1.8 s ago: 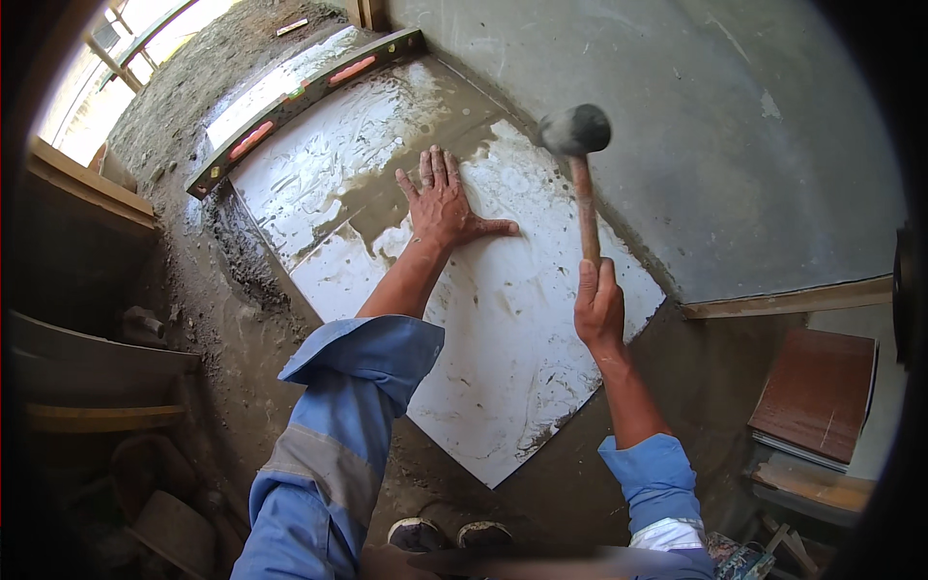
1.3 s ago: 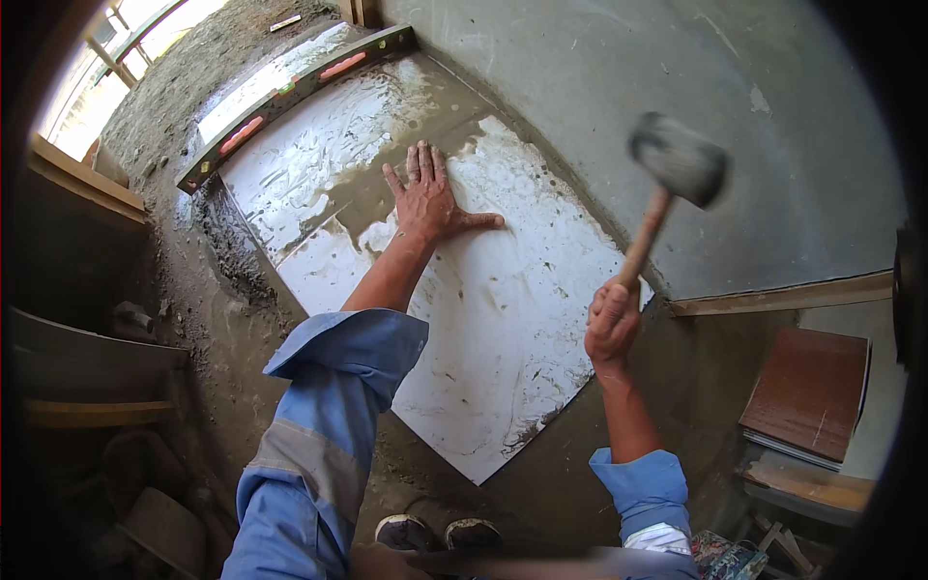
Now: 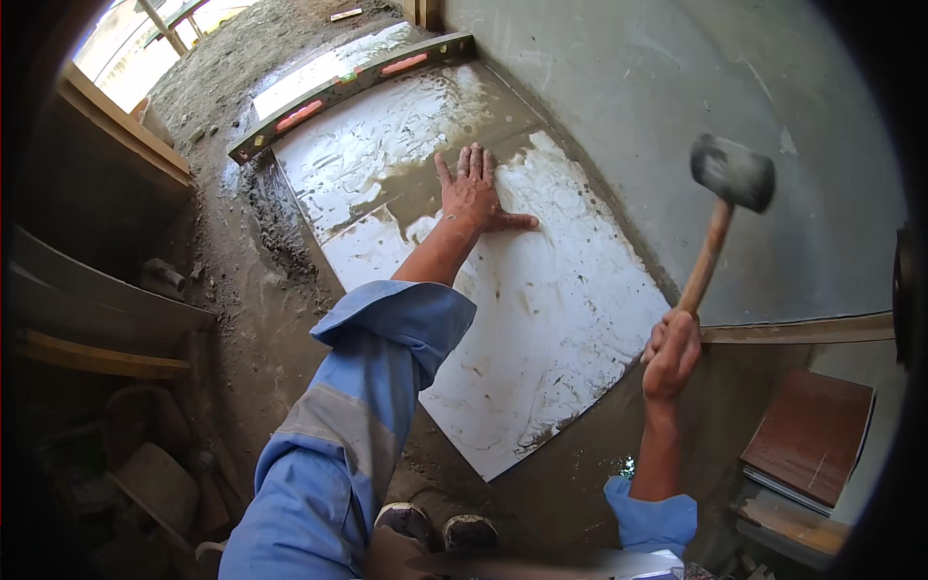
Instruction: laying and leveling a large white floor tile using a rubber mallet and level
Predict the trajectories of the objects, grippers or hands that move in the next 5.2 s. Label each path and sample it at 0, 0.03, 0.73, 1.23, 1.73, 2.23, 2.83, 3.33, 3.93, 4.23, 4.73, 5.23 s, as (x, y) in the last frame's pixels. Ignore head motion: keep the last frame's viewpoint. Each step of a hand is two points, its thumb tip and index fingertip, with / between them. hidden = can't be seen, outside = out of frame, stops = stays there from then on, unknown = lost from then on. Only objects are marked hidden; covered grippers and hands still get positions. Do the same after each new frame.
rubber mallet with wooden handle: (719, 226) (742, 245) (661, 311) (617, 308) (681, 322) (600, 381) (624, 402) (651, 403) (607, 406) (590, 408) (704, 405) (632, 302)
left hand: (538, 230)/(488, 150) (538, 229)/(488, 149) (562, 322)/(516, 238) unknown
right hand: (683, 313)/(666, 319) (696, 332)/(675, 333) (645, 366)/(643, 369) (611, 360)/(616, 369) (659, 380)/(635, 389) (600, 436)/(596, 445) (602, 455)/(592, 453) (610, 456)/(597, 457) (591, 458)/(592, 454) (583, 461)/(584, 460) (649, 448)/(626, 441) (607, 372)/(614, 371)

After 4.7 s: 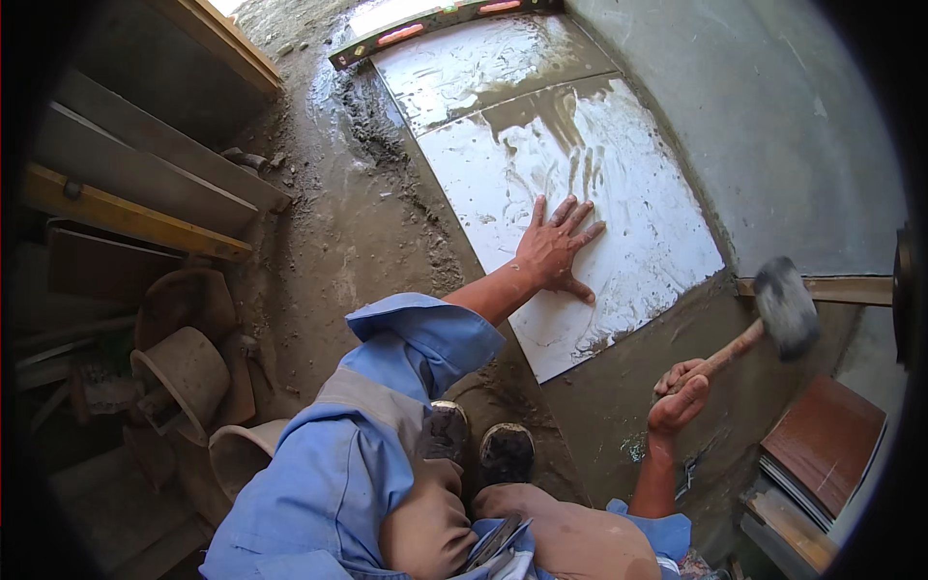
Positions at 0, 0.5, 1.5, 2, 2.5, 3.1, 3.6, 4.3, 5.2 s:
rubber mallet with wooden handle: (751, 336) (692, 240) (636, 174) (643, 158) (642, 158) (675, 144) (670, 144) (692, 296) (729, 386)
left hand: (587, 306)/(602, 223) (605, 290)/(615, 209) (601, 280)/(614, 204) unknown
right hand: (701, 370)/(677, 365) (665, 300)/(669, 306) (646, 221)/(651, 234) (648, 208)/(653, 223) (653, 206)/(656, 225) (666, 201)/(662, 216) (662, 206)/(663, 222) (676, 351)/(668, 355) (681, 419)/(667, 396)

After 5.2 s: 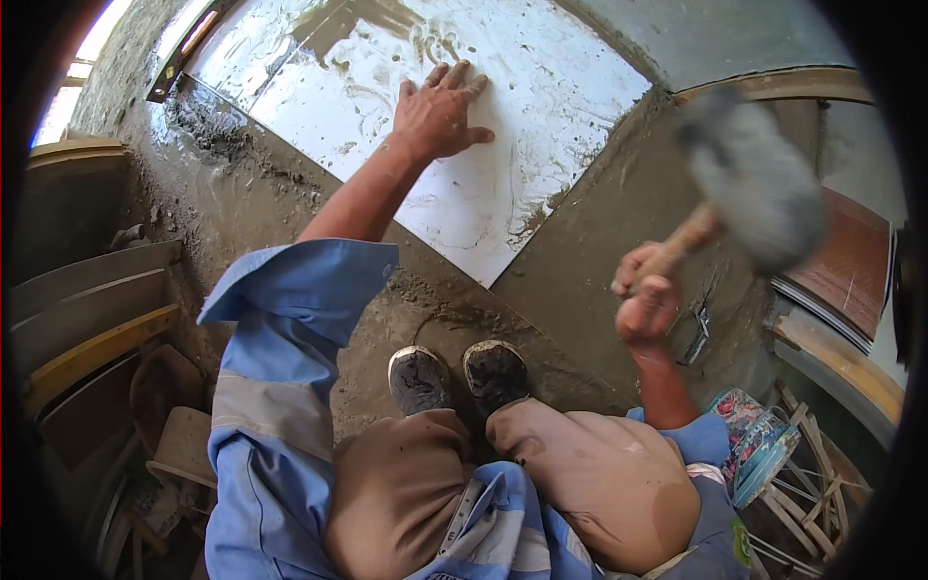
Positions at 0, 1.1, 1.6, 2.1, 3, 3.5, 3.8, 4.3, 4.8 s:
rubber mallet with wooden handle: (703, 225) (592, 224) (653, 190) (561, 196) (557, 189) (619, 124) (735, 106) (571, 62) (569, 48)
left hand: (487, 137)/(481, 79) (488, 142)/(491, 79) (489, 146)/(493, 83) (491, 148)/(494, 85) (484, 148)/(491, 84) (492, 142)/(496, 76) (503, 141)/(490, 73) (505, 126)/(488, 65) unknown
right hand: (657, 282)/(633, 257) (580, 277)/(585, 284) (634, 268)/(607, 275) (580, 258)/(591, 263) (580, 268)/(583, 274) (609, 200)/(599, 213) (674, 169)/(639, 168) (586, 138)/(593, 147) (586, 118)/(589, 131)

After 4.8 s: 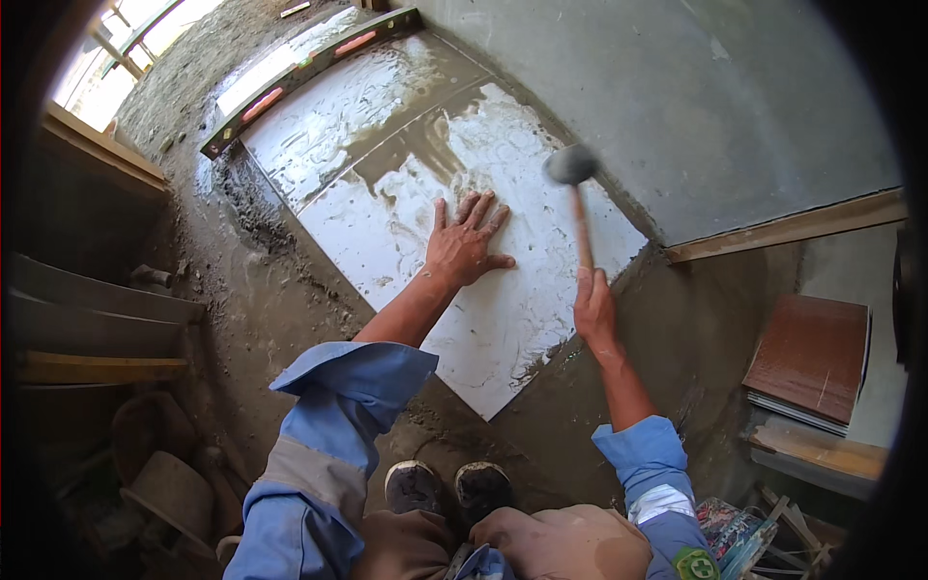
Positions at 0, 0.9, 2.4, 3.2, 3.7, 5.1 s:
rubber mallet with wooden handle: (577, 203) (564, 161) (571, 183) (589, 174) (592, 174) (507, 131)
right hand: (583, 272)/(585, 281) (566, 235)/(572, 247) (566, 256)/(573, 270) (581, 253)/(578, 265) (593, 258)/(583, 281) (535, 192)/(547, 203)

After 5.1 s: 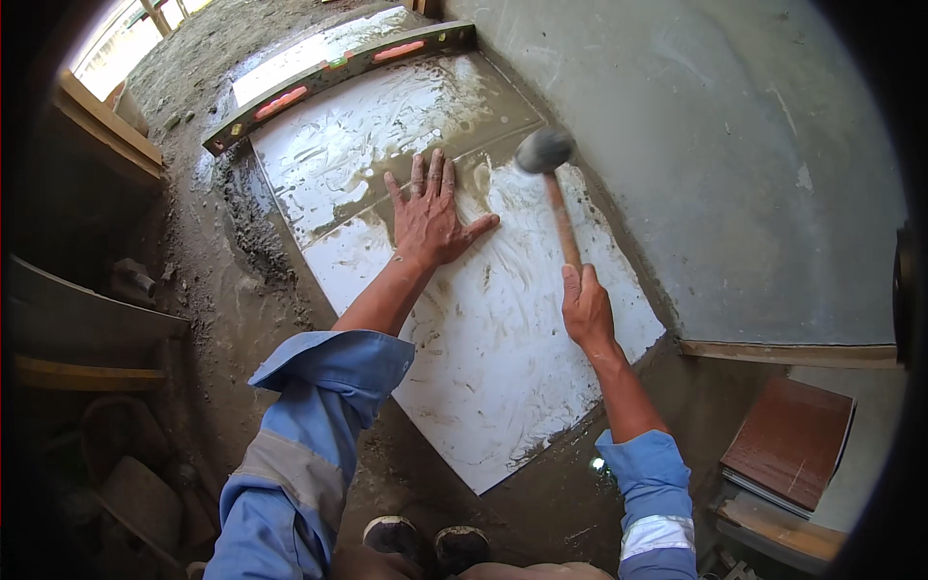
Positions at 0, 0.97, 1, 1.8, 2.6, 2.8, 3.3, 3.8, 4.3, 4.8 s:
rubber mallet with wooden handle: (554, 191) (650, 227) (635, 231) (641, 247) (633, 276) (646, 284) (615, 263) (591, 370) (732, 347) (615, 271)
right hand: (571, 267)/(579, 279) (601, 308)/(591, 320) (605, 309)/(594, 320) (602, 318)/(594, 321) (603, 349)/(602, 353) (593, 343)/(591, 346) (604, 363)/(595, 373) (582, 430)/(586, 433) (669, 392)/(646, 370) (602, 342)/(596, 352)

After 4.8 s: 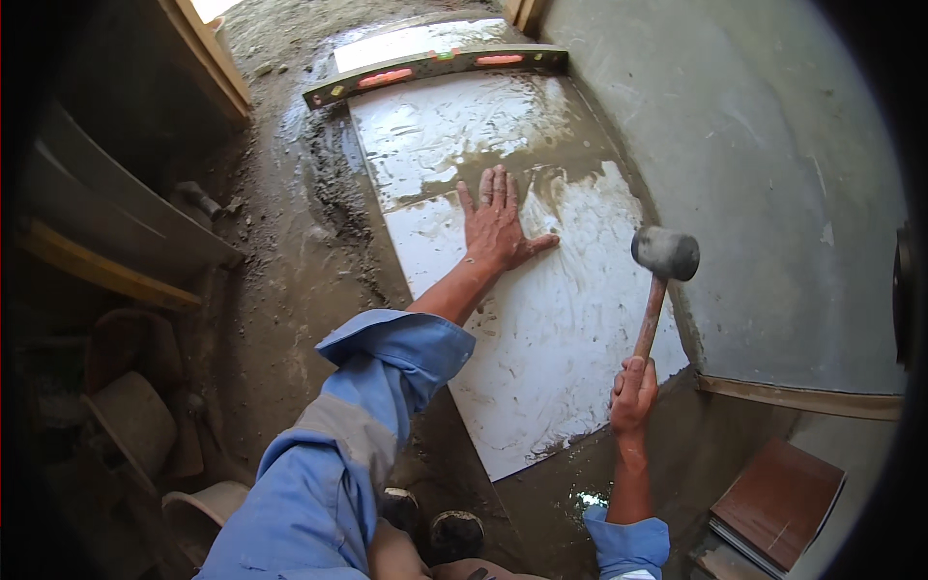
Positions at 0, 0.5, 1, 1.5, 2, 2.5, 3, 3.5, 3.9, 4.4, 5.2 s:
rubber mallet with wooden handle: (655, 296) (624, 218) (636, 227) (651, 341) (629, 332) (633, 335) (689, 280) (635, 261) (681, 287) (633, 281) (671, 257)
left hand: (557, 241)/(508, 174) (557, 219)/(518, 157) (558, 212)/(524, 153) (560, 204)/(554, 163) (607, 201)/(610, 169) (608, 196)/(584, 146) (594, 185)/(582, 148) (595, 183)/(587, 148) stops
right hand: (634, 357)/(625, 368) (611, 284)/(612, 293) (630, 299)/(626, 309) (643, 405)/(634, 415) (611, 391)/(617, 401) (612, 392)/(617, 404) (660, 346)/(649, 356) (624, 322)/(628, 336) (640, 344)/(631, 354) (617, 343)/(619, 358) (645, 318)/(648, 332)

